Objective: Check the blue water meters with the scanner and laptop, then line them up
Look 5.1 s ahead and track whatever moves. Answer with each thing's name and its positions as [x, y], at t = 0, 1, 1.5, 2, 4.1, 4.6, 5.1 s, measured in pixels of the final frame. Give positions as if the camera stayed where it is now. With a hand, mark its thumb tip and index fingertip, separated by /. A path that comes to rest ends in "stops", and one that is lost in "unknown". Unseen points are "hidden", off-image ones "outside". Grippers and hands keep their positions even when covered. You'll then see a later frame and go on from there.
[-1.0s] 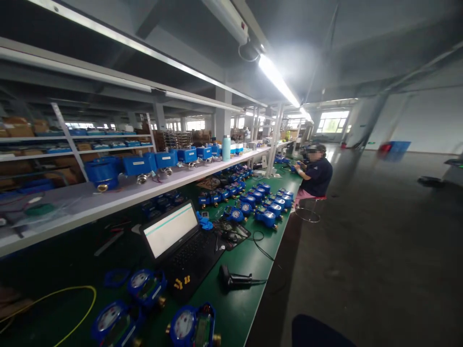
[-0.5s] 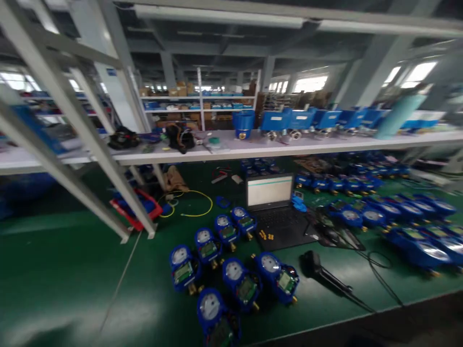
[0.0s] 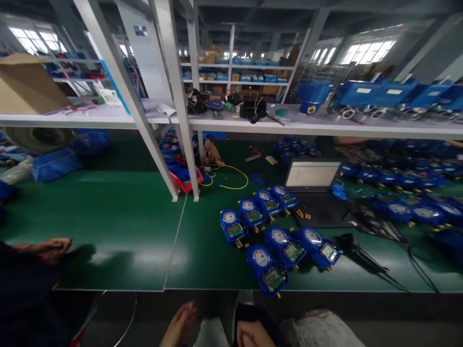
blue water meter: [232, 227] [231, 227] [195, 232] [141, 236] hidden hidden [65, 181]
blue water meter: [252, 215] [250, 213] [244, 217] [200, 220] hidden hidden [84, 179]
blue water meter: [267, 202] [267, 202] [267, 202] [267, 202] [267, 200] [243, 205] [176, 225]
blue water meter: [284, 198] [284, 198] [284, 198] [284, 198] [283, 196] [262, 199] [196, 214]
left hand: [188, 303]/[193, 303] [224, 226]/[221, 228] [190, 234]/[189, 234] [136, 237]/[141, 236] [264, 206]/[265, 205] [240, 213]/[240, 212] [173, 233]/[175, 233]
right hand: [236, 338]/outside [261, 215]/[261, 224] [252, 217]/[254, 220] [209, 216]/[212, 220] [293, 195]/[291, 197] [268, 197]/[269, 200] [206, 210]/[208, 212]

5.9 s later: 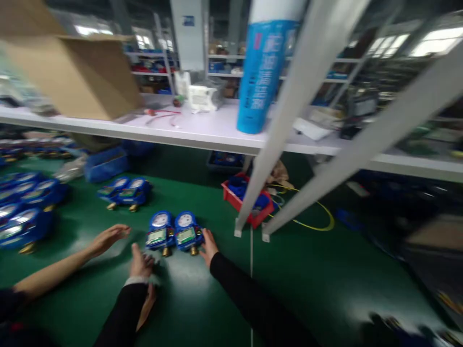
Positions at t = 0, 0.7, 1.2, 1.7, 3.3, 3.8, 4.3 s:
blue water meter: [187, 232] hidden hidden [288, 235] hidden hidden hidden
blue water meter: outside outside outside outside hidden [386, 332] [355, 314]
right hand: [202, 227]/[205, 228] outside outside outside unknown

